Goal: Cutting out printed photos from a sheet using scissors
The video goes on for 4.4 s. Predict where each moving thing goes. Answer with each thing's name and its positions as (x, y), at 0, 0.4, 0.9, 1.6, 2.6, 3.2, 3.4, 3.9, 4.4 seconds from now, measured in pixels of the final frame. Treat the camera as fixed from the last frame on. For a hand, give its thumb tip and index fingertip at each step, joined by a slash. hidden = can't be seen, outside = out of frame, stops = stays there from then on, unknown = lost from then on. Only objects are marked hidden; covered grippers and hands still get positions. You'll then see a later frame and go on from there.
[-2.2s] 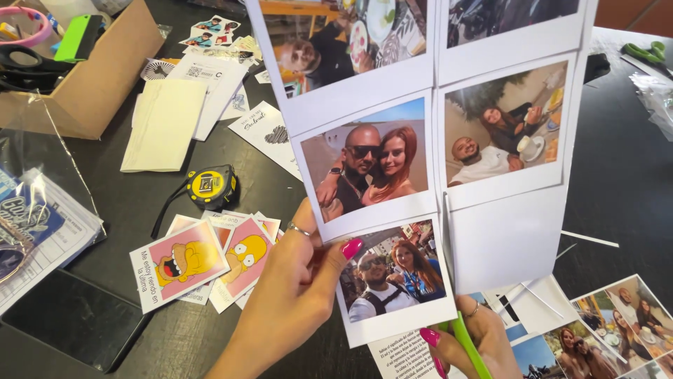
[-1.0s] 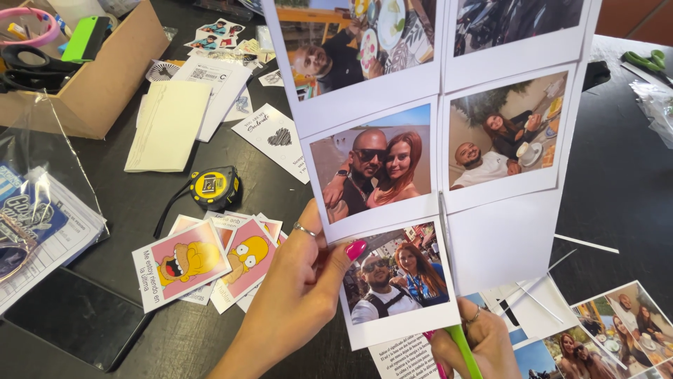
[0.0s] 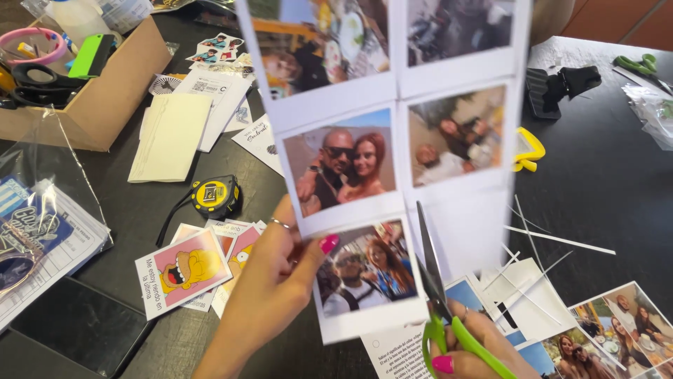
green-handled scissors: (442, 307) (474, 318) (483, 352) (484, 359) (483, 358) (465, 351) (456, 336) (480, 344) (480, 349)
printed photo sheet with couple selfies: (394, 153) (464, 193) (472, 195) (473, 197) (471, 197) (450, 204) (442, 226) (475, 247) (473, 248)
left hand: (329, 241)/(329, 186) (384, 275)/(384, 208) (386, 277)/(397, 218) (389, 275)/(394, 212) (390, 277)/(392, 212) (375, 254)/(364, 205) (360, 241)/(359, 211) (389, 261)/(391, 232) (389, 263)/(392, 237)
right hand: (434, 362)/(415, 323) (429, 335)/(420, 288) (426, 325)/(432, 281) (423, 335)/(437, 284) (445, 330)/(438, 288) (415, 336)/(419, 292) (412, 334)/(413, 290) (444, 308)/(447, 278) (429, 321)/(441, 279)

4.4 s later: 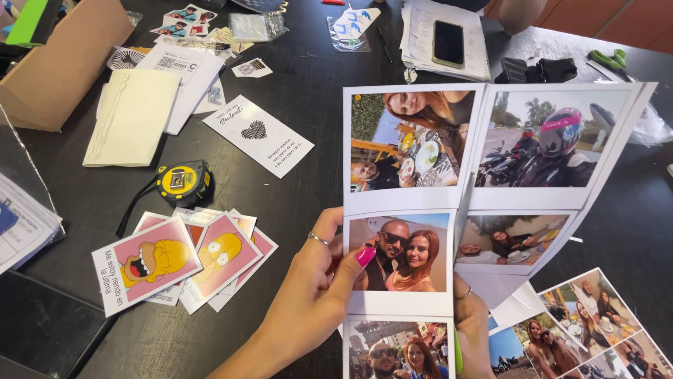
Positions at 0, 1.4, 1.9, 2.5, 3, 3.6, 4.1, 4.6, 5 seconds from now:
green-handled scissors: (456, 337) hidden hidden (474, 295) (469, 299) (465, 303) (464, 301) (464, 310) (465, 315)
printed photo sheet with couple selfies: (454, 237) (464, 246) (467, 248) (466, 250) (459, 249) stops
left hand: (368, 253)/(372, 226) (395, 267)/(394, 239) (402, 270)/(404, 227) (392, 267)/(399, 225) (384, 265)/(394, 230) (381, 265)/(391, 229) stops

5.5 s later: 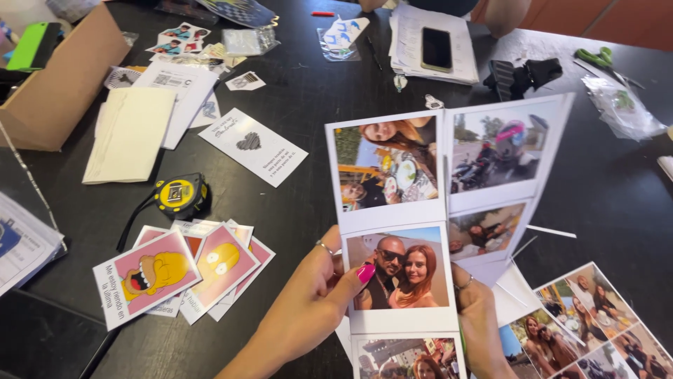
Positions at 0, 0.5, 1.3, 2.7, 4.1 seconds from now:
green-handled scissors: (448, 205) (451, 296) (480, 315) (479, 313) (492, 256)
printed photo sheet with couple selfies: (444, 249) (429, 264) (440, 283) (439, 282) (353, 248)
left hand: (369, 269)/(377, 233) (364, 257)/(373, 236) (391, 292)/(401, 254) (389, 291)/(402, 251) (313, 239)/(304, 207)
right hand: (412, 299)/(418, 260) (413, 300)/(408, 262) (427, 309)/(431, 261) (422, 312)/(434, 261) (467, 298)/(447, 250)

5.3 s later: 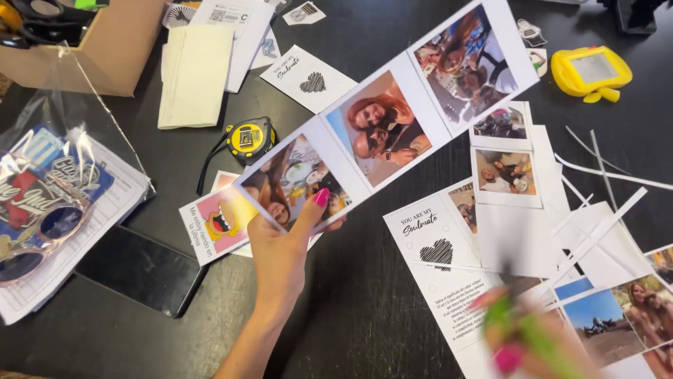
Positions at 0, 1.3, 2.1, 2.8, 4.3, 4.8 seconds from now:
green-handled scissors: (510, 300) (460, 303) stops
printed photo sheet with couple selfies: (379, 128) (464, 195) stops
left hand: (325, 196)/(316, 181) (385, 248)/(384, 234) (387, 251)/(388, 240) (387, 250)/(386, 235) stops
right hand: (506, 329)/(490, 328) (437, 336)/(432, 303) (438, 336)/(434, 305) (438, 335)/(433, 304) (447, 331)/(437, 311) (446, 330)/(437, 312)

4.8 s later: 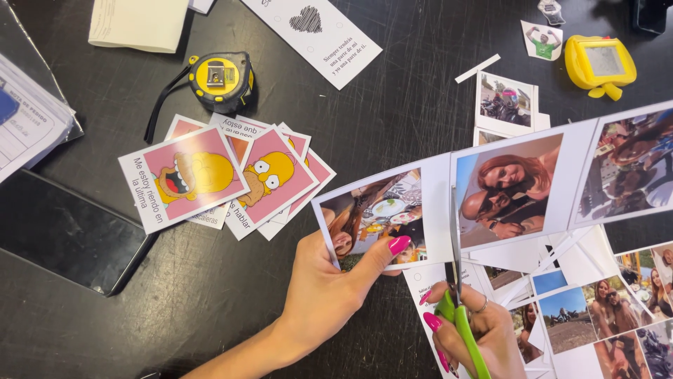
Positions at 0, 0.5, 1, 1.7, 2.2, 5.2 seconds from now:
printed photo sheet with couple selfies: (510, 192) (511, 192) (511, 190) (468, 194) (508, 182) (491, 201)
left hand: (400, 243)/(398, 217) (399, 242)/(399, 219) (401, 243)/(397, 214) (391, 230)/(390, 131) (373, 213)/(477, 192) (383, 216)/(468, 207)
right hand: (434, 323)/(426, 304) (436, 324)/(426, 306) (435, 322)/(427, 308) (443, 328)/(439, 317) (447, 318)/(442, 306) unknown

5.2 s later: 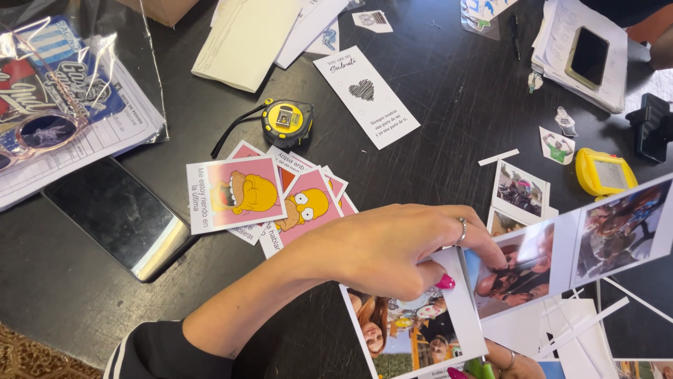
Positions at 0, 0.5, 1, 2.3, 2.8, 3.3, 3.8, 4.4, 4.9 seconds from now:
green-handled scissors: hidden hidden (524, 342) (586, 369) (494, 353) (486, 356) (485, 351) (479, 348) (529, 339)
printed photo sheet with couple selfies: (515, 272) (522, 273) (539, 122) outside (456, 335) (465, 353) (467, 351) (456, 348) (444, 287)
single photo of couple at a meal: hidden hidden (372, 265) (309, 268) stops
left hand: (422, 266)/(494, 274) (431, 268)/(502, 274) (369, 209)/(446, 181) (518, 378)/(469, 331) (453, 307)/(441, 278) (458, 332)/(450, 295) (462, 329)/(456, 299) (445, 321)/(436, 287) (424, 291)/(418, 273)

